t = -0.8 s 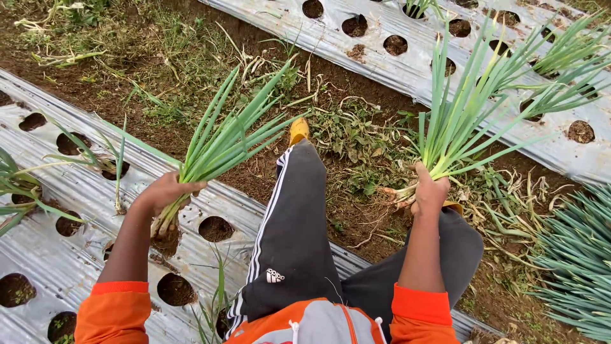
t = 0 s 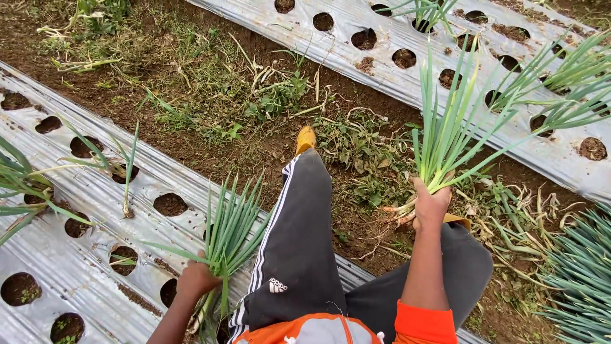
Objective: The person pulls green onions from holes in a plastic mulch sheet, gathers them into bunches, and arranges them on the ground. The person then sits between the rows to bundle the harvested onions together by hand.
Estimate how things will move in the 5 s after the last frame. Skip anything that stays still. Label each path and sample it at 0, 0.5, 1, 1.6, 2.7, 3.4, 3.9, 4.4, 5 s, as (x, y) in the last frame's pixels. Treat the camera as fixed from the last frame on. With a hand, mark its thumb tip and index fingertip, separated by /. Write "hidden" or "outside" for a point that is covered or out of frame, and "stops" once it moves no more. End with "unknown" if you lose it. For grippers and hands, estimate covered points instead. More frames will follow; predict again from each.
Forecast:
bunch of green onions with muddy roots: (222, 253) (234, 246) (248, 223) stops
bunch of green onions with yellowed tips: (442, 143) (433, 143) (440, 115) (378, 85) (358, 82) (385, 97) (389, 119) (371, 117) (371, 126)
left hand: (227, 278)/(201, 249) (258, 210)/(230, 196) (408, 166)/(401, 143) (400, 95)/(406, 94) (386, 95)/(387, 102) (361, 123)/(360, 117) (356, 135)/(357, 125) (334, 133)/(336, 124) (337, 138)/(339, 129)
right hand: (417, 178)/(432, 177) (414, 188)/(439, 177) (423, 155)/(427, 151) (403, 136)/(423, 108) (376, 158)/(380, 158) (504, 139)/(517, 126) (481, 137)/(482, 133) (503, 141)/(512, 135) (468, 142)/(469, 141)

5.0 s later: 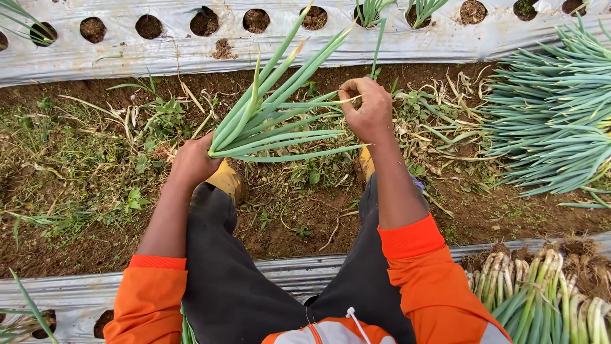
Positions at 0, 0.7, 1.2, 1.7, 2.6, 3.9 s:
bunch of green onions with yellowed tips: (250, 122) (237, 115) (250, 122) (262, 130) (259, 135) (254, 138)
left hand: (224, 156)/(220, 145) (208, 157)/(205, 138) (216, 155)/(213, 140) (226, 160)/(226, 147) (207, 166)/(216, 143) (204, 168)/(211, 148)
right hand: (341, 92)/(340, 91) (398, 74)/(390, 74) (337, 99)/(331, 91) (362, 86)/(357, 89) (364, 87)/(359, 81) (337, 102)/(335, 99)

